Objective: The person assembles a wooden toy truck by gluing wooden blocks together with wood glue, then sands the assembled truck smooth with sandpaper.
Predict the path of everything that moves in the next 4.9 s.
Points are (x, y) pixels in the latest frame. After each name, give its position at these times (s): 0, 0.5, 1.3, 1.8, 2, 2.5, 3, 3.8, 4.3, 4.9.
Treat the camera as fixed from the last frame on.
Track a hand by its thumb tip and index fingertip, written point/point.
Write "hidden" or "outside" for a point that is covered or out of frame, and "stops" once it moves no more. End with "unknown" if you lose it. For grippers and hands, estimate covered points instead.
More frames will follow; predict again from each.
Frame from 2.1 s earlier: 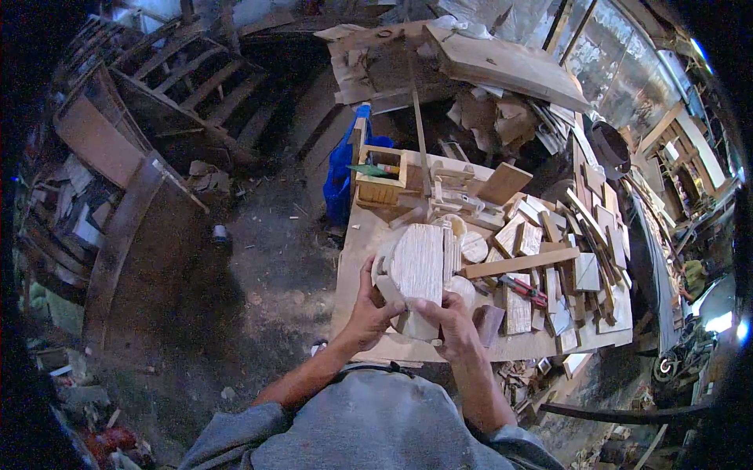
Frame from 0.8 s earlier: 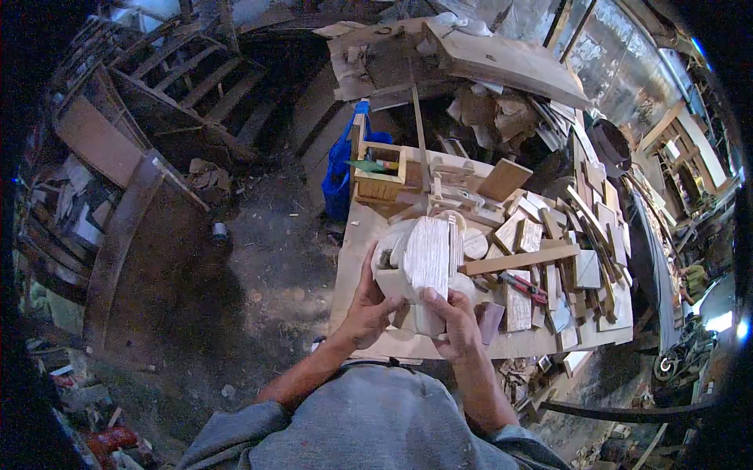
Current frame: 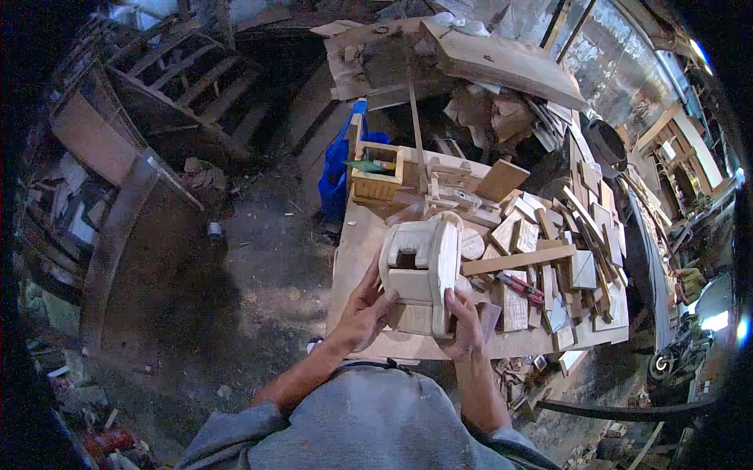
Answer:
wooden toy truck: (419, 276) (421, 277) (427, 281) (413, 284) (422, 292) (409, 280) (381, 269) (378, 266) (399, 283) (433, 313)
left hand: (398, 293)/(382, 251) (396, 291)/(384, 253) (399, 293)/(390, 257) (392, 311)/(380, 266) (401, 331)/(394, 289) (394, 315)/(385, 279) (373, 288)/(366, 262) (328, 269)/(331, 259) (363, 270)/(359, 223) (411, 317)/(392, 236)
right hand: (448, 291)/(435, 283) (454, 290)/(433, 281) (460, 291)/(423, 279) (444, 295)/(426, 292) (451, 311)/(439, 311) (437, 291)/(424, 295) (401, 268)/(404, 286) (362, 265)/(417, 238) (428, 303)/(422, 283) (456, 325)/(435, 298)

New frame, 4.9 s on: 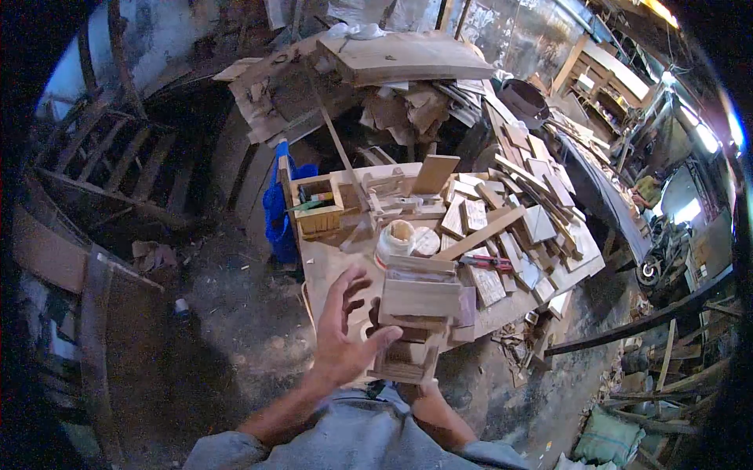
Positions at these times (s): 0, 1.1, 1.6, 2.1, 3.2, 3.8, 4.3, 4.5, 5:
wooden toy truck: (415, 317) (386, 370) (387, 373) (384, 368) (377, 361) stops
left hand: (399, 332)/(355, 267) (353, 352)/(373, 324) (355, 356)/(374, 323) (351, 347)/(373, 321) (357, 362)/(357, 308) (365, 359)/(360, 311) (356, 341)/(360, 314) (355, 339)/(361, 316) (351, 337)/(358, 316)
right hand: (440, 320)/(412, 304) (401, 374)/(408, 334) (402, 376)/(411, 340) (399, 369)/(407, 333) (404, 355)/(402, 312) (401, 349)/(400, 313) (403, 340)/(394, 315) stops

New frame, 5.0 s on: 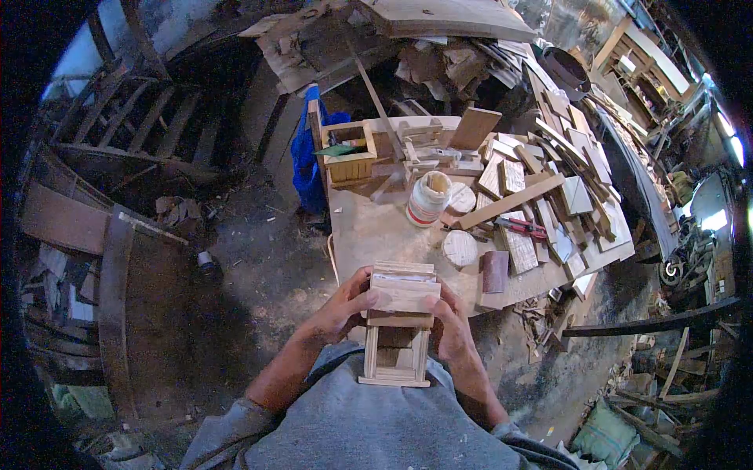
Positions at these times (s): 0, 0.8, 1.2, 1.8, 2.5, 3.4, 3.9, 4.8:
wooden toy truck: (400, 321) (403, 315) (398, 310) (423, 272) (440, 274) (432, 234) (435, 246) (433, 240)
left hand: (376, 293)/(385, 270) (376, 293)/(388, 259) (365, 288)/(379, 256) (370, 255)/(374, 224) (396, 267)/(388, 200) (410, 255)/(390, 218) (423, 280)/(389, 209) (426, 284)/(393, 201)
right hand: (427, 300)/(423, 275) (447, 297)/(415, 286) (445, 294)/(419, 285) (436, 295)/(470, 246) (459, 277)/(430, 262) (500, 268)/(484, 239) (438, 277)/(450, 177) (436, 280)/(437, 173)

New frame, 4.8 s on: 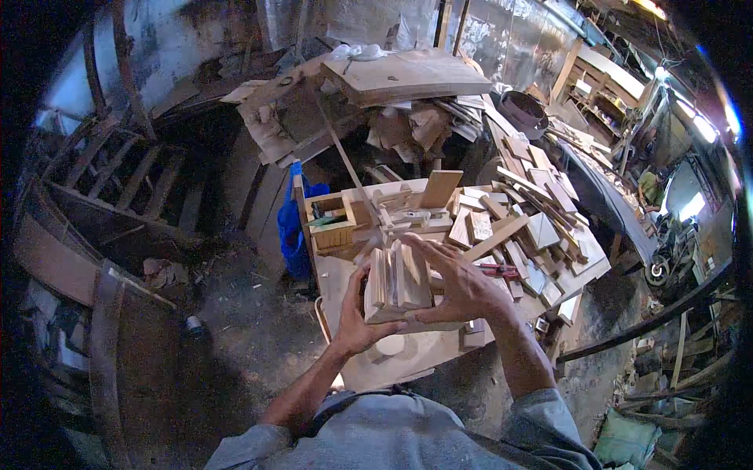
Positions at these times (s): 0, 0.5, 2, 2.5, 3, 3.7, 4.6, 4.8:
wooden toy truck: (409, 290) (406, 297) (383, 312) (382, 315) (381, 319) (368, 313) (369, 311) (368, 306)
left hand: (408, 328)/(373, 262) (403, 333)/(369, 270) (341, 304)/(366, 298) unknown
right hand: (416, 322)/(407, 235) (406, 336)/(413, 233) (417, 349)/(407, 331) (424, 364)/(437, 323) (414, 345)/(428, 317) (435, 348)/(423, 329) (370, 349)/(387, 343) (370, 341)/(380, 338)

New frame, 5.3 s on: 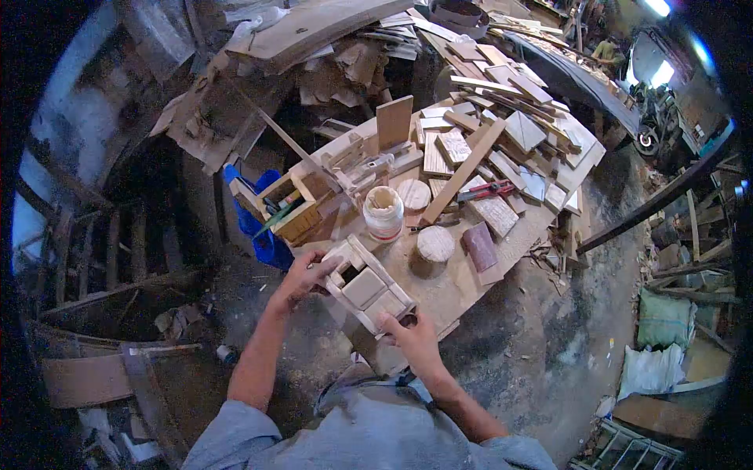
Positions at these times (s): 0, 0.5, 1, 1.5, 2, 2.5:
left hand: (335, 259)/(333, 256) (341, 260)/(339, 259) (337, 264)/(332, 264) (284, 275)/(293, 278) (321, 351)/(326, 357) (346, 372)/(351, 376)
right hand: (383, 317)/(390, 309) (396, 298)/(413, 291) (402, 289)/(419, 296) (429, 292)/(437, 285) (448, 283)/(451, 266) (462, 282)/(468, 265)

